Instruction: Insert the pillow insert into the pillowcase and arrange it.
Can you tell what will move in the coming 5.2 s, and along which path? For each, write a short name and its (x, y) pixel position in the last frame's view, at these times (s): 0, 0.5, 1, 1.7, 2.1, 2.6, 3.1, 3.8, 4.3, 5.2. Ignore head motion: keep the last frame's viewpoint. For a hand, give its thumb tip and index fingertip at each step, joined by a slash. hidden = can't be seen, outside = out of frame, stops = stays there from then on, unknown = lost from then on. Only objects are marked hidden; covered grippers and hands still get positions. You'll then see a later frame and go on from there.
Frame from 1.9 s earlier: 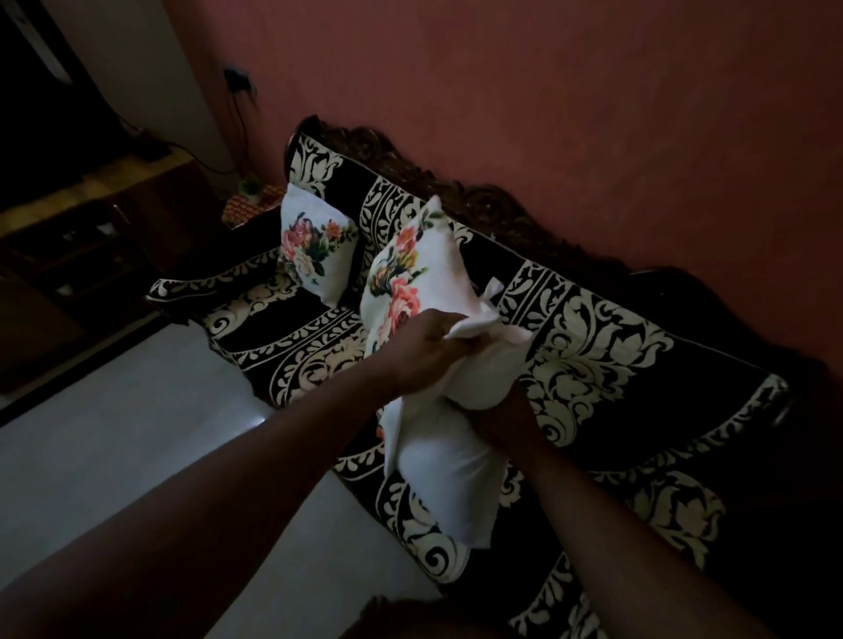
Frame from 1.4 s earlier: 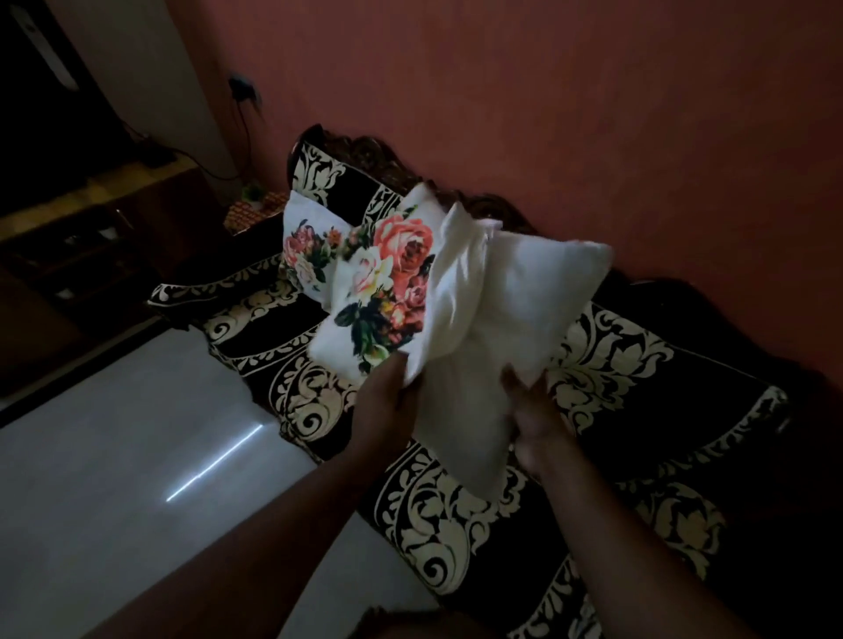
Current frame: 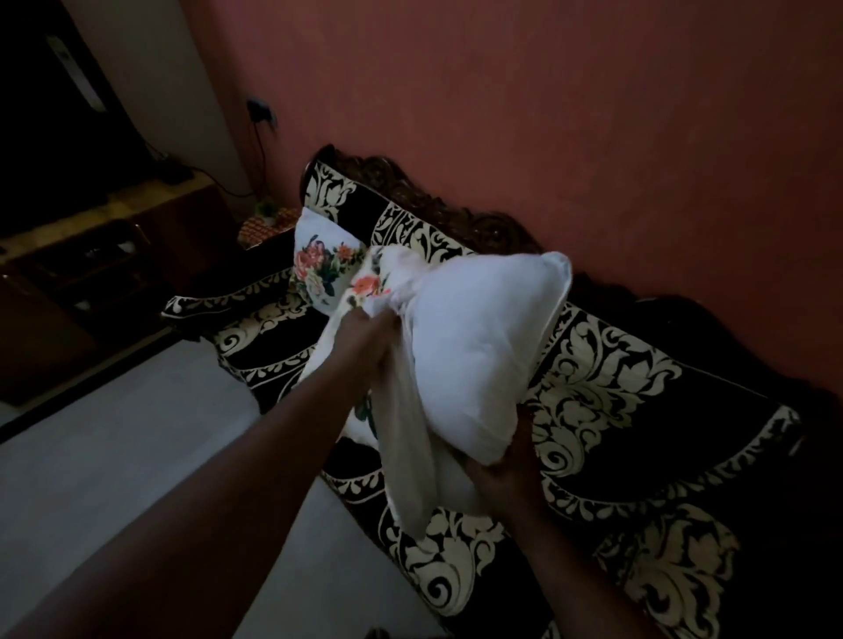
white pillow insert: (474, 356) (451, 407) (455, 380) (446, 394) (448, 418) (499, 412) (516, 410) (523, 399) (493, 395) (492, 338)
white floral pillowcase: (369, 336) (382, 308) (383, 290) (415, 324) (498, 331) (566, 422) (574, 435) (573, 467) (546, 450) (525, 339)
left hand: (401, 301)/(404, 310) (442, 317)/(452, 323) (424, 308)/(438, 303) (481, 446)/(432, 362) (426, 402)/(426, 395) (457, 406)/(457, 385) (515, 396)/(471, 375) (530, 418)/(500, 365) (521, 373)/(485, 328) (493, 298)/(479, 290)
right hand: (446, 440)/(499, 386) (456, 415)/(475, 398) (453, 388)/(488, 351) (442, 383)/(476, 354) (484, 385)/(483, 371) (569, 456)/(560, 462) (584, 438)/(580, 444) (605, 396)/(601, 402) (556, 381)/(559, 399) (456, 372)/(451, 387)

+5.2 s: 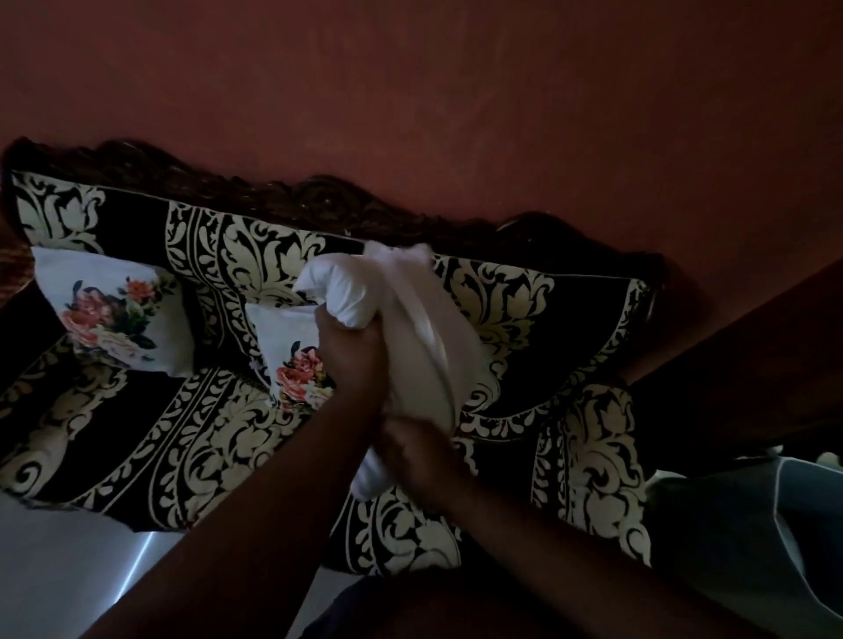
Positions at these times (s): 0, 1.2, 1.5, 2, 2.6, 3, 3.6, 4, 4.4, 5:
white pillow insert: (393, 356) (384, 346) (410, 320) (423, 350) (442, 407) (427, 446) (419, 409) (438, 365) (415, 351) (473, 332)
white floral pillowcase: (435, 349) (449, 370) (463, 338) (506, 329) (478, 442) (494, 410) (480, 359) (532, 368) (454, 373) (408, 386)
left hand: (374, 308)/(351, 303) (385, 347)/(363, 347) (426, 343)/(417, 331) (448, 379)/(377, 330) (459, 381)/(437, 334) (450, 402)/(438, 386) (418, 337)/(397, 346) (458, 370)/(434, 363) (401, 355)/(402, 359) (490, 380)/(485, 370)
right hand: (375, 429)/(377, 447) (431, 414)/(436, 420) (458, 359)/(470, 366) (475, 342)/(489, 357) (489, 339)/(486, 362) (454, 334)/(446, 342) (443, 381)/(457, 407) (485, 341)/(481, 345) (454, 394)/(451, 414) (456, 347)/(515, 307)

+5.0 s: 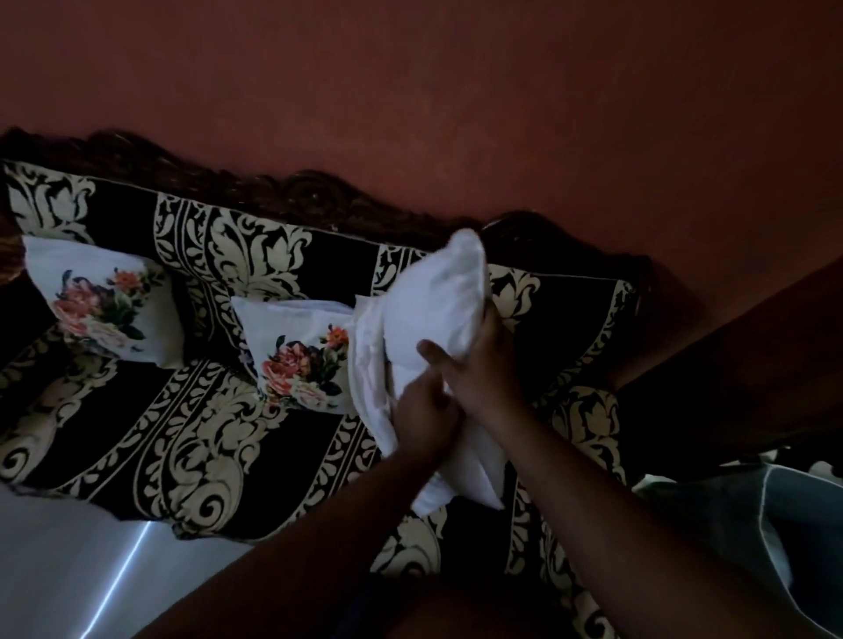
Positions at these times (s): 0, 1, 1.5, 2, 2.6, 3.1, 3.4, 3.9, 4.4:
white pillow insert: (441, 329) (431, 460) (428, 465) (439, 470) (446, 479) (430, 474) (427, 482) (434, 496) (458, 526)
white floral pillowcase: (375, 382) (439, 475) (442, 489) (446, 479) (438, 487) (442, 491) (444, 501) (453, 520) (470, 546)
left hand: (457, 378)/(455, 368) (411, 450)/(405, 460) (386, 445)/(379, 434) (397, 479)/(393, 444) (431, 504)/(438, 492) (466, 547)/(487, 526) (507, 537)/(493, 529) unknown
right hand: (419, 344)/(486, 306) (439, 480)/(458, 434) (413, 463)/(411, 453) (450, 524)/(456, 515) (495, 528)/(495, 529) (515, 522)/(515, 531) (516, 535)/(516, 542) (520, 538)/(521, 546) (526, 550)/(531, 555)

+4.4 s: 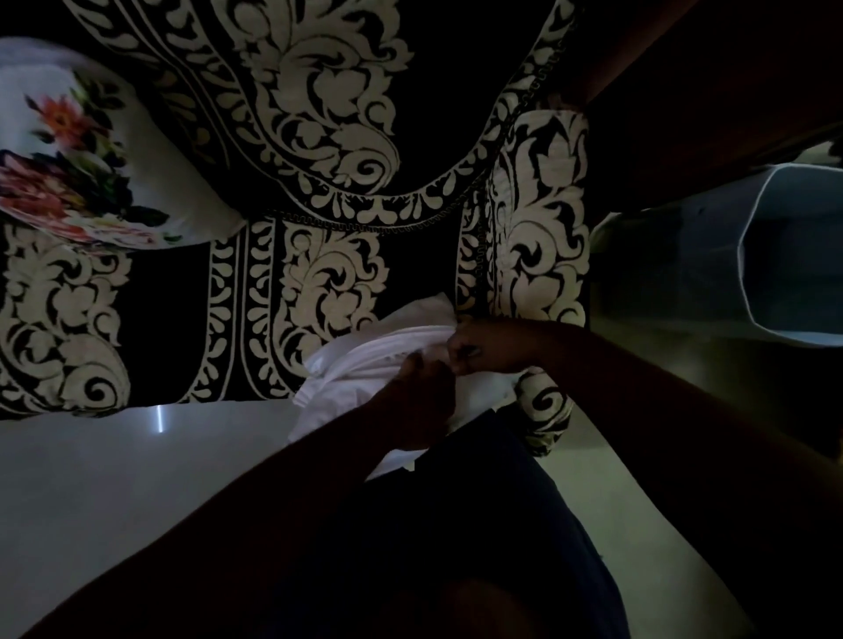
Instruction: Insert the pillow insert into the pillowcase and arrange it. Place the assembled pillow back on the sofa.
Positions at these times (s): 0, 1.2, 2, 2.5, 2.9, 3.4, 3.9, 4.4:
white floral pillowcase: (389, 379) (375, 398) (381, 386) (354, 362) (352, 327) (367, 286) (358, 282) (356, 280)
left hand: (434, 434)/(424, 392) (312, 499)/(313, 474) (330, 432)/(325, 441) (281, 353)/(275, 360) (324, 304)/(300, 283) (356, 267)/(329, 235) (327, 217)/(292, 192) (360, 286)/(331, 257)
right hand: (455, 370)/(463, 373) (341, 442)/(288, 421) (356, 416)/(341, 415) (379, 358)/(377, 339) (335, 256)/(347, 259) (367, 262)/(378, 224) (337, 219)/(354, 191) (363, 269)/(373, 241)

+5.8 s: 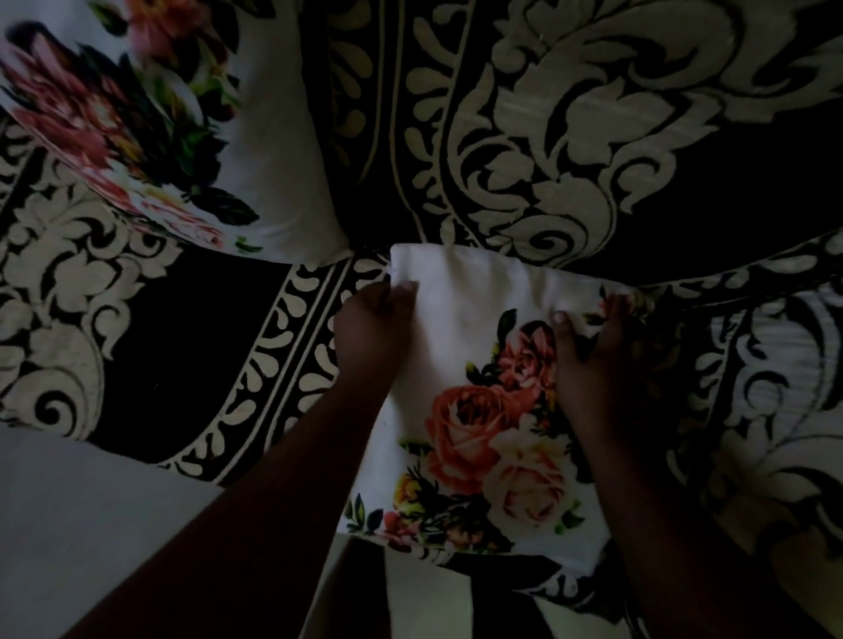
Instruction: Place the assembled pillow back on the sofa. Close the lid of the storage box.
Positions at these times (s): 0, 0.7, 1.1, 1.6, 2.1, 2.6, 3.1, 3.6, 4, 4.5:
white floral pillowcase: (485, 408) (478, 402) (473, 403) (477, 397) (474, 390) (536, 324) (577, 223) (575, 251) (564, 243) (564, 243)
left hand: (409, 279)/(400, 317) (389, 240)/(396, 262) (360, 248)/(350, 265) (430, 306)/(384, 263) (462, 368)/(411, 303) (522, 324)/(404, 216) (554, 202)/(454, 109) (600, 289)/(470, 208) unknown
right hand: (562, 315)/(627, 298) (551, 324)/(622, 302) (526, 328)/(594, 286) (552, 348)/(591, 302) (545, 377)/(595, 332) (669, 384)/(768, 360) (739, 255)/(798, 247) outside unknown

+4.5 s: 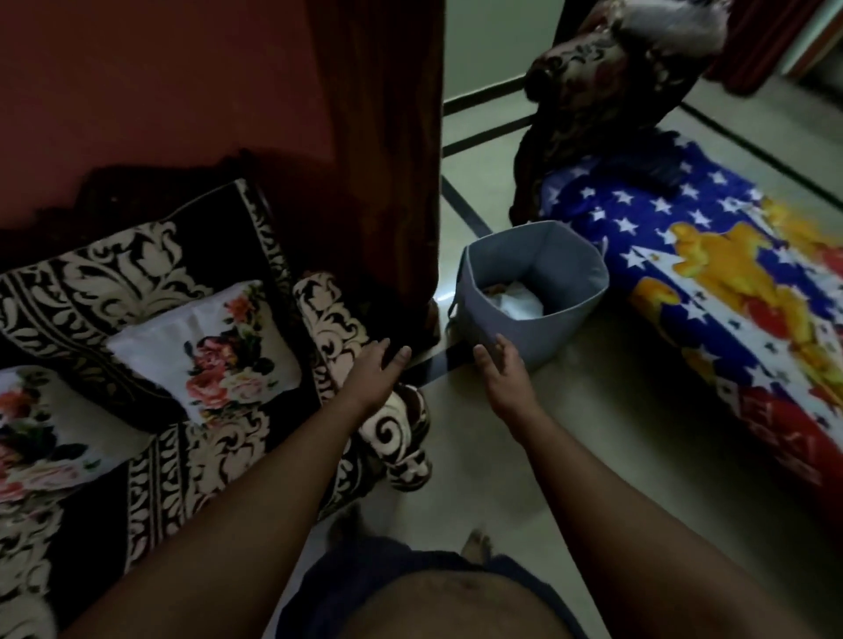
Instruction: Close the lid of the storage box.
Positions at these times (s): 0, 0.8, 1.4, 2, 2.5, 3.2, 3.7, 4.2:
grey fabric storage box with lid: (529, 292) (529, 292) (529, 292) (536, 285) (531, 245) (556, 243) (527, 290) (517, 292)
left hand: (412, 344)/(388, 343) (520, 263)/(508, 267) (474, 226)/(465, 252) (479, 223)/(476, 236) (494, 209)/(481, 204) (529, 233)/(540, 223) (510, 298)/(493, 275) (495, 284)/(481, 286)
right hand: (476, 347)/(495, 337) (600, 262)/(602, 270) (542, 237)/(543, 243) (534, 219)/(534, 230) (540, 190)/(538, 200) (597, 205)/(595, 215) (571, 296)/(597, 306) (572, 271)/(587, 272)

